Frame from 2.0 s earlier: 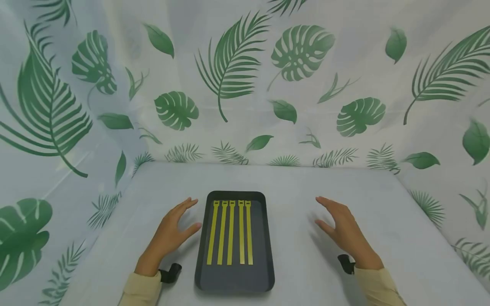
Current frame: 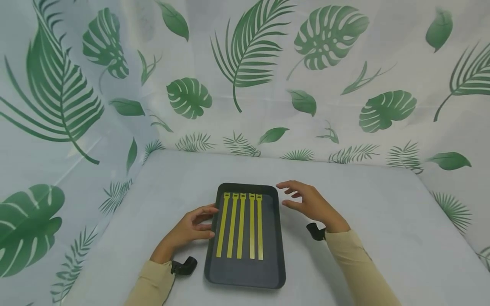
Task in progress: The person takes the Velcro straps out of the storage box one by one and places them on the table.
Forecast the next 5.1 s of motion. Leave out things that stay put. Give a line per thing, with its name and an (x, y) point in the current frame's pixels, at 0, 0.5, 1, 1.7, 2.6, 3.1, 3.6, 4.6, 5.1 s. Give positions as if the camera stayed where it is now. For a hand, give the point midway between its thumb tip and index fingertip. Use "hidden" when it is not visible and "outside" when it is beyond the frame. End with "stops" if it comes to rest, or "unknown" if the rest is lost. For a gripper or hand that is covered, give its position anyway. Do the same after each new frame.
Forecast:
yellow Velcro strap: (223, 224) (223, 224) (223, 224) (223, 224) (223, 224) (222, 224) (220, 222) (221, 198) (233, 194)
right hand: (288, 195) (275, 196) (258, 197) (243, 200) (231, 210) (230, 213) (230, 212) (234, 201) (242, 200)

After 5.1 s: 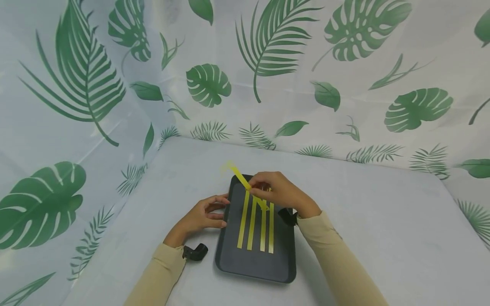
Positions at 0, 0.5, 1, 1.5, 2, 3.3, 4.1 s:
yellow Velcro strap: (248, 186) (264, 188) (287, 193) (300, 205) (310, 219) (307, 226) (307, 226)
right hand: (257, 193) (272, 193) (294, 194) (308, 203) (318, 214) (316, 221) (316, 213)

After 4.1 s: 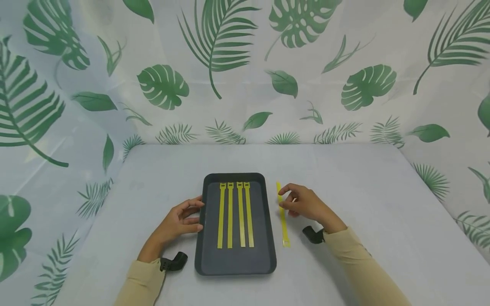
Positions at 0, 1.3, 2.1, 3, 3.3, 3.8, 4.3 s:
right hand: (288, 200) (260, 192) (242, 191) (230, 197) (227, 199) stops

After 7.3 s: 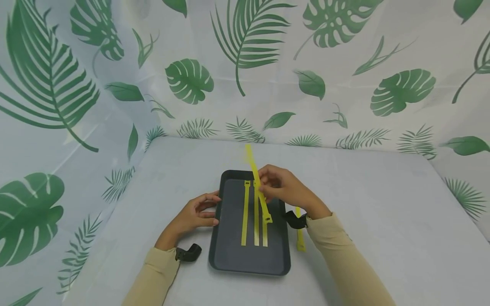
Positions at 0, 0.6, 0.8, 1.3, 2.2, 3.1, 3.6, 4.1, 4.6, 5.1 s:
yellow Velcro strap: (257, 183) (275, 187) (281, 189) (294, 196) (311, 207) (312, 218) stops
right hand: (266, 186) (283, 184) (289, 185) (302, 191) (318, 202) (320, 214) (322, 205) (314, 198) (307, 194) (297, 189)

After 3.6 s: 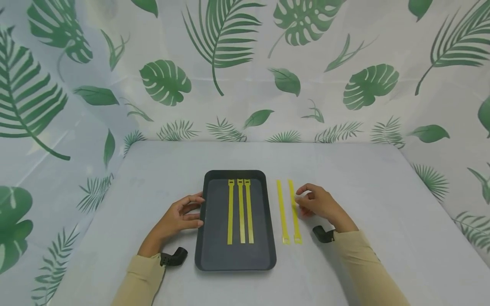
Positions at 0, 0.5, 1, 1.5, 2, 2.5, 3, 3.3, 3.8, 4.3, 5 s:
right hand: (304, 198) (295, 192) (288, 188) (278, 184) (268, 182) (259, 184) (249, 185) (243, 188) (238, 193) (237, 197) (236, 200)

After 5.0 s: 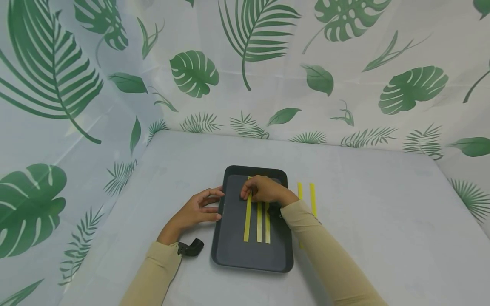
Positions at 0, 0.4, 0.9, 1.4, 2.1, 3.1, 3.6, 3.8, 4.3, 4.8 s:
yellow Velcro strap: (249, 209) (248, 208) (245, 203) (239, 191) (247, 181) (266, 185) (282, 188) (287, 188) (297, 192) (306, 198)
right hand: (256, 198) (257, 199) (255, 196) (250, 190) (256, 182) (273, 182) (289, 182) (295, 182) (304, 184) (314, 190)

